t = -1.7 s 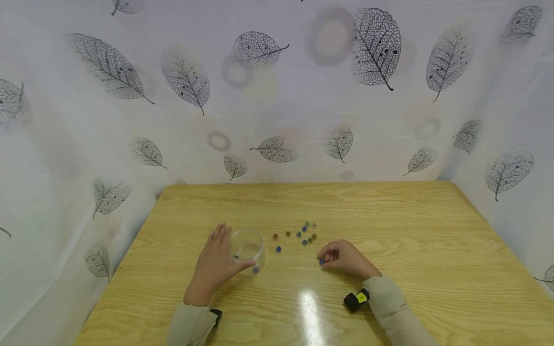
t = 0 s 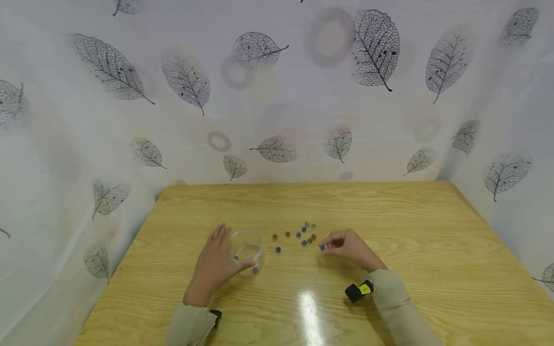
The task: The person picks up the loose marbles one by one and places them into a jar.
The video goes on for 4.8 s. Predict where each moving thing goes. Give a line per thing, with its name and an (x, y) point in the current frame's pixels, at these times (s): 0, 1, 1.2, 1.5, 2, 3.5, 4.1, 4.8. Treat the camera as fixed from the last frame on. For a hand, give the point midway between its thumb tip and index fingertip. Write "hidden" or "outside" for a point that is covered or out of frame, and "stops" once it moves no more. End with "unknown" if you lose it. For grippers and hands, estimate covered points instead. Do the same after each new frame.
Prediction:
blue glass marble: (322, 247) (280, 230) (272, 231) (266, 233) (259, 239) (248, 273) stops
right hand: (320, 251) (276, 233) (269, 234) (263, 238) (256, 242) (272, 232) (305, 223) (320, 231)

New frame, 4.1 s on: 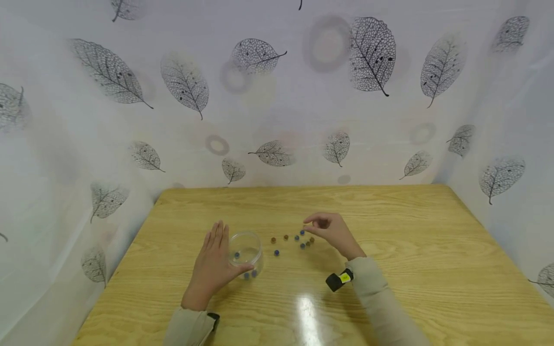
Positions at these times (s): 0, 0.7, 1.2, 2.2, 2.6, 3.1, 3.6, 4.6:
amber glass marble: (312, 239) (312, 239) (312, 239) (311, 239) (311, 240) (312, 240) (312, 239) (301, 231)
right hand: (303, 227) (319, 234) (314, 238) (310, 242) (310, 243) (310, 244) (310, 242) (299, 233)

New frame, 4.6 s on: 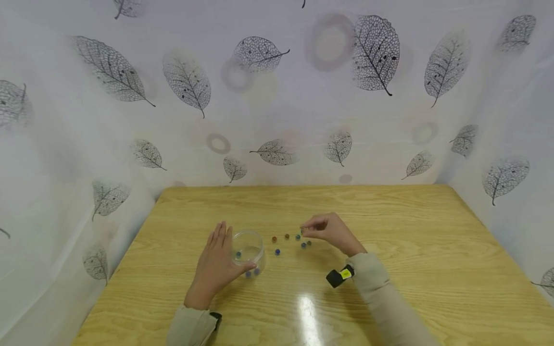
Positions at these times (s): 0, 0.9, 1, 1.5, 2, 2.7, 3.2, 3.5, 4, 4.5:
amber glass marble: (303, 230) (270, 230) (267, 231) (259, 234) (254, 238) hidden hidden hidden hidden hidden
right hand: (301, 233) (269, 233) (265, 234) (257, 236) (254, 240) (254, 239) (256, 236) (263, 232) (283, 228) (300, 231)

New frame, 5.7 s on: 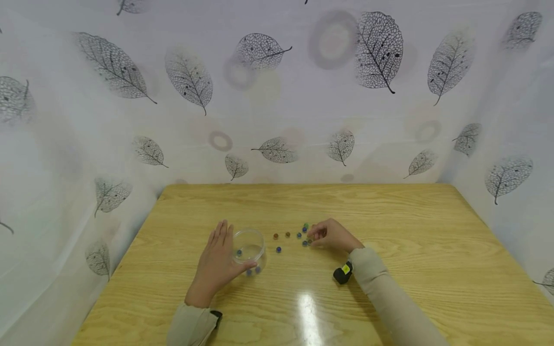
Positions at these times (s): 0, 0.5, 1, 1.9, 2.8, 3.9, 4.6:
olive green glass marble: (309, 242) (310, 241) (310, 241) (310, 241) (310, 228) (257, 227) (254, 235)
right hand: (309, 243) (308, 245) (308, 245) (308, 246) (310, 231) (256, 231) (254, 238)

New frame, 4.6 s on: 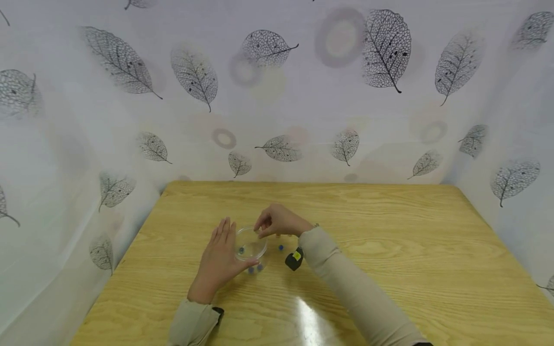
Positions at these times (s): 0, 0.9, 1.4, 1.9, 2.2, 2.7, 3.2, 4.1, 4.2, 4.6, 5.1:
right hand: (257, 236) (263, 231) (286, 222) (308, 219) (316, 220) (320, 221) (320, 224) (315, 226) stops

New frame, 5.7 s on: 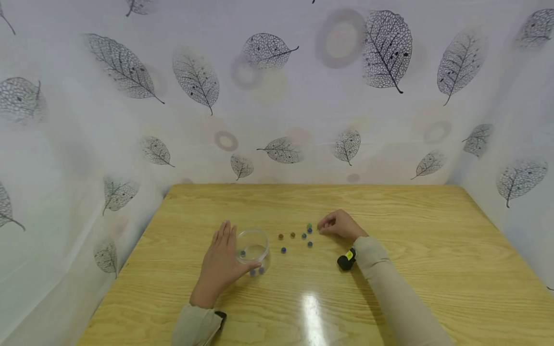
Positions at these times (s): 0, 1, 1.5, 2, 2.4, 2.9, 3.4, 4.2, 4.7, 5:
pale clear glass marble: (319, 228) (321, 224) (317, 219) (307, 214) (294, 214) (277, 221) (267, 228) (261, 233) hidden hidden
right hand: (319, 231) (320, 226) (317, 222) (305, 218) (293, 218) (276, 224) (266, 230) (261, 236) stops

